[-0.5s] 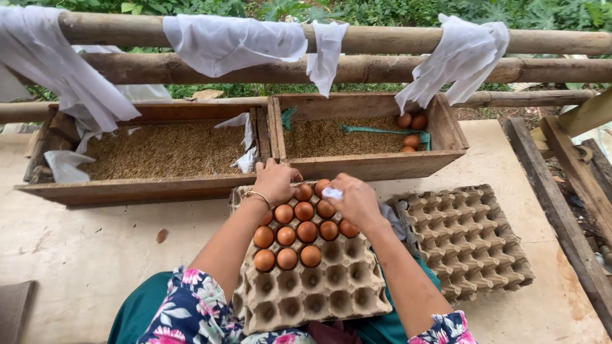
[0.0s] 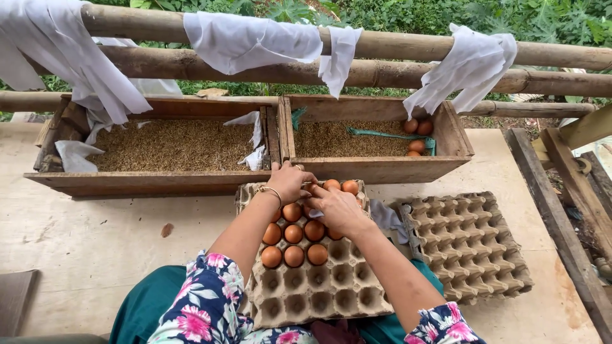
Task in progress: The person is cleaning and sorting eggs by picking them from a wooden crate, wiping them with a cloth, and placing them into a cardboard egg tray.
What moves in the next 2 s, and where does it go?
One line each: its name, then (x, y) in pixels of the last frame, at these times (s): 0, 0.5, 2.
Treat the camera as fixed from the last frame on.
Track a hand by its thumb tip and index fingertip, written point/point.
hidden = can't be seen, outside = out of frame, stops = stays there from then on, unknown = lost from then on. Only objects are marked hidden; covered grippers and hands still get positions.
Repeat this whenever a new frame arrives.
small white wiping cloth: (315, 212) (321, 231) (437, 145)
left hand: (308, 195)/(311, 183) (295, 220)/(297, 205) (403, 156)/(394, 159)
right hand: (319, 218)/(311, 207) (323, 240)/(317, 228) (437, 144)/(442, 136)

